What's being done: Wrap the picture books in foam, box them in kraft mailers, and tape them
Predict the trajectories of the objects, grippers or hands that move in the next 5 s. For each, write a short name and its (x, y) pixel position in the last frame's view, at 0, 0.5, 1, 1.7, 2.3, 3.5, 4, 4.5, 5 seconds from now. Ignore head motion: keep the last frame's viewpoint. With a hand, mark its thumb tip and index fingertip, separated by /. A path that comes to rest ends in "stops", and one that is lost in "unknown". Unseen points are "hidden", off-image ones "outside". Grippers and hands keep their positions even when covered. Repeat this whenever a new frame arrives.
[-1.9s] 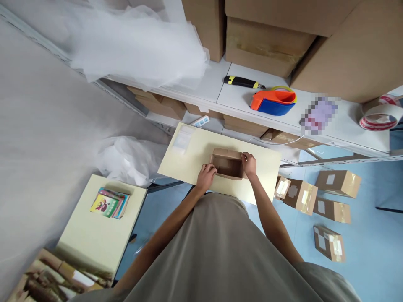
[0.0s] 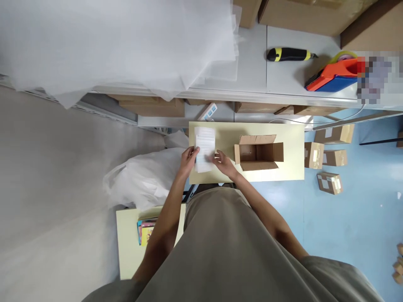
book wrapped in white foam: (205, 149) (261, 158) (310, 168) (295, 165) (269, 152) (282, 152) (282, 152) hidden hidden
left hand: (200, 147)/(199, 152) (251, 172)/(244, 162) (273, 172)/(280, 150) (263, 165)/(268, 158) (248, 154)/(251, 145) (256, 166)/(252, 151) (243, 150)/(238, 131) (243, 154)/(242, 150) (242, 152)/(242, 151)
right hand: (208, 157)/(210, 152) (251, 166)/(249, 158) (302, 170)/(284, 161) (288, 163)/(284, 158) (271, 152)/(265, 149) (264, 166)/(266, 151) (268, 148)/(273, 134) (273, 152)/(269, 147) (274, 152)/(271, 150)

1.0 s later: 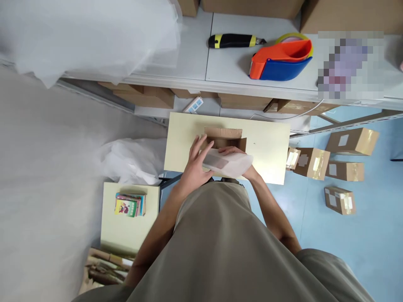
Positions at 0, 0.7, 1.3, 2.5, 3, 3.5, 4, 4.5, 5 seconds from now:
small kraft cardboard mailer box: (224, 144) (224, 144) (224, 144) (221, 144) (221, 141) (220, 146) (223, 149) (221, 149) (214, 146)
book wrapped in white foam: (227, 163) (229, 160) (223, 147) (214, 144) (214, 144) hidden hidden hidden hidden
left hand: (213, 166)/(215, 143) (213, 159)/(220, 153) (213, 149)/(221, 140) (216, 162)/(214, 145) (209, 144)/(204, 125) (205, 147)/(207, 144) (207, 146)/(208, 146) (207, 144)/(208, 144) (237, 84)/(242, 85)
right hand: (227, 165)/(223, 156) (238, 161)/(234, 155) (235, 149)/(232, 146) (224, 162)/(229, 148) (236, 146)/(244, 131) (236, 149)/(236, 144) (240, 150)/(239, 148) (240, 150)/(239, 149) (268, 75)/(282, 54)

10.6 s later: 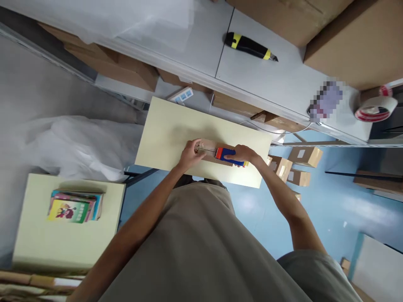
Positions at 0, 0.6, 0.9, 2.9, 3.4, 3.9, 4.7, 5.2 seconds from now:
orange and blue tape dispenser: (231, 156) (232, 157) (252, 162) hidden (238, 154) (238, 168) (238, 174) (246, 170)
left hand: (204, 152)/(201, 142) (206, 142)/(196, 137) (205, 141)/(197, 138) (202, 155)/(200, 153) (200, 156)/(197, 145) (228, 167)/(231, 163) (223, 169)/(224, 171) (217, 162)/(218, 163)
right hand: (221, 159)/(232, 159) (223, 160)/(231, 158) (244, 165)/(253, 169) unknown

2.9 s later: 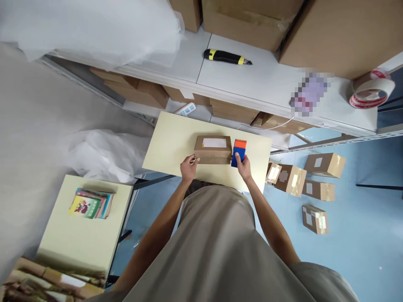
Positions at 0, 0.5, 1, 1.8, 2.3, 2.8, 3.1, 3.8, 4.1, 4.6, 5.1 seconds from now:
orange and blue tape dispenser: hidden (233, 156) (233, 170) (235, 177) (244, 173) (242, 166) (241, 167) (236, 172) (225, 171) (229, 174) (247, 161)
left hand: (198, 158)/(197, 156) (196, 158)/(193, 148) (219, 166)/(222, 162) (219, 172)/(220, 173) (214, 165)/(215, 166) (214, 160)/(215, 160) (209, 162)/(203, 158) (216, 155)/(213, 157) (209, 154)/(205, 154) unknown

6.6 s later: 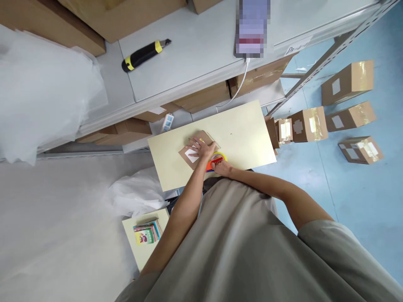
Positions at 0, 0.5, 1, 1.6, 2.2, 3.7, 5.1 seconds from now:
small kraft cardboard mailer box: (198, 150) (198, 152) (192, 156) (194, 156) (192, 156) (179, 176) (202, 152)
orange and blue tape dispenser: (215, 162) (235, 145) (219, 159) (237, 144) (225, 142) (183, 77) (187, 54)
left hand: (215, 144)/(196, 137) (216, 150)/(196, 138) (210, 163)/(204, 146) (209, 166)/(209, 150) (209, 165)/(209, 150) (188, 119)/(170, 97) (182, 147)/(187, 150)
right hand: (220, 166)/(216, 164) (237, 152)/(235, 147) (221, 164)/(218, 161) (237, 152)/(237, 143) (223, 151)/(224, 141) (174, 98)/(183, 87) (225, 150)/(223, 147)

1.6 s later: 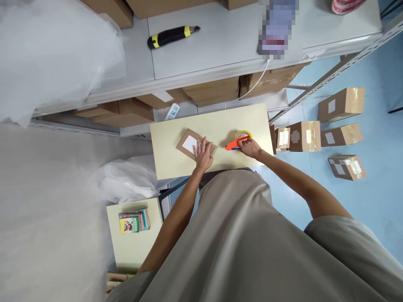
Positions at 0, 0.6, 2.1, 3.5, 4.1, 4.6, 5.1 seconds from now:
small kraft cardboard mailer box: (196, 146) (194, 146) (185, 156) (207, 141) (223, 145) (223, 144) (224, 139)
orange and blue tape dispenser: (239, 142) (228, 138) (208, 61) (214, 42) stops
left hand: (209, 158)/(212, 143) (210, 157)/(212, 143) (206, 101)/(195, 75) (187, 134)/(191, 138) (208, 148)/(209, 150) (211, 149)/(211, 152) (211, 155)/(212, 150)
right hand: (238, 149)/(239, 141) (226, 145)/(228, 136) (199, 76)/(206, 70) (228, 143)/(226, 141) (242, 137)/(240, 140) (237, 138)/(240, 141) (240, 146)/(240, 145)

